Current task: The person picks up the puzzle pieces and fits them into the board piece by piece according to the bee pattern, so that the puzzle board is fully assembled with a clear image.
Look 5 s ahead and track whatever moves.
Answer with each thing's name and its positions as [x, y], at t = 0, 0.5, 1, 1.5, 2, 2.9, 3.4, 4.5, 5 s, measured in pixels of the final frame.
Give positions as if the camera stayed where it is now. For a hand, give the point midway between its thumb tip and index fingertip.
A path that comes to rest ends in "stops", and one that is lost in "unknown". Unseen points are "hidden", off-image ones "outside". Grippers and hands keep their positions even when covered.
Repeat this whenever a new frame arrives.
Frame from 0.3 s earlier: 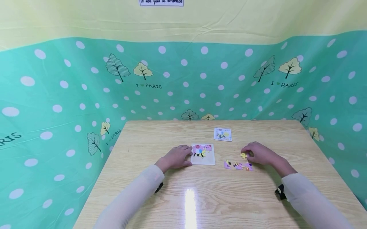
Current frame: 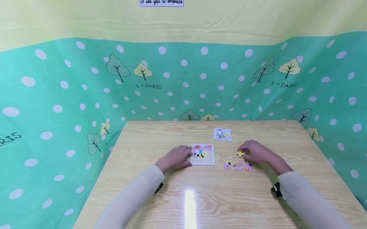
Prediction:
yellow puzzle piece: [240, 153] [230, 153] [221, 153] [212, 154] [207, 154] stops
right hand: [240, 154] [230, 153] [220, 153] [211, 154] [207, 155] [206, 155] [206, 156] [214, 155] [221, 160]

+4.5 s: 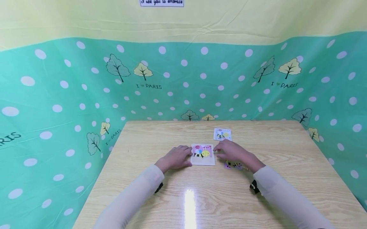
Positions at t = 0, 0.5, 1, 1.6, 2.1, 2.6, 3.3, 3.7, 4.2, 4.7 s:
pink puzzle piece with bee tail: [228, 165] [228, 165] [228, 165] [227, 165] [224, 165] [215, 161] [203, 159] [198, 160] [196, 160] [196, 159]
right hand: [214, 155] [221, 160] [225, 166] [225, 167] [222, 166] [213, 162] [200, 161] [195, 162] stops

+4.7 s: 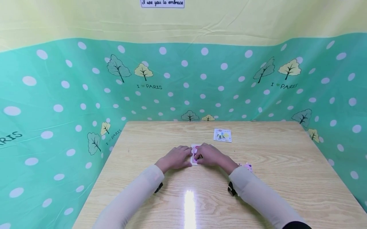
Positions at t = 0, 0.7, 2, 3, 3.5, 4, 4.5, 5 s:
pink puzzle piece with bee stripes and legs: hidden hidden [237, 167] [237, 167] [237, 167] [236, 166] [227, 163] [217, 162]
right hand: [194, 163] [196, 161] [220, 160] [235, 167] [237, 168] [235, 168] [226, 164] [216, 162]

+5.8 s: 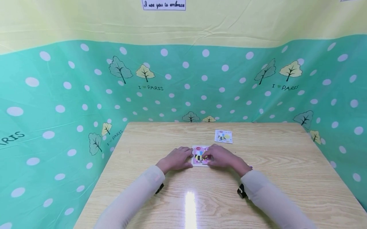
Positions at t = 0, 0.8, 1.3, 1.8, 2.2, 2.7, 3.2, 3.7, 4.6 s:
right hand: [204, 162] [201, 162] [201, 162] [202, 164] [202, 164] [207, 159] [216, 157] [227, 159] [244, 164]

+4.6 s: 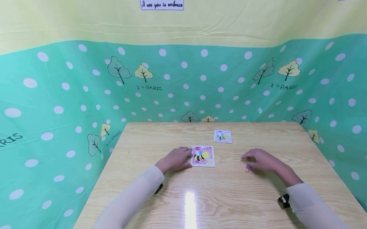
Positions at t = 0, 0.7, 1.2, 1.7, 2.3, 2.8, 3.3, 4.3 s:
pink puzzle piece with orange spot: [249, 169] [249, 169] [249, 169] [241, 165] [227, 162] [216, 161] [208, 162] [208, 161]
right hand: [243, 164] [246, 171] [246, 170] [239, 167] [225, 163] [214, 162] [208, 163] [207, 164]

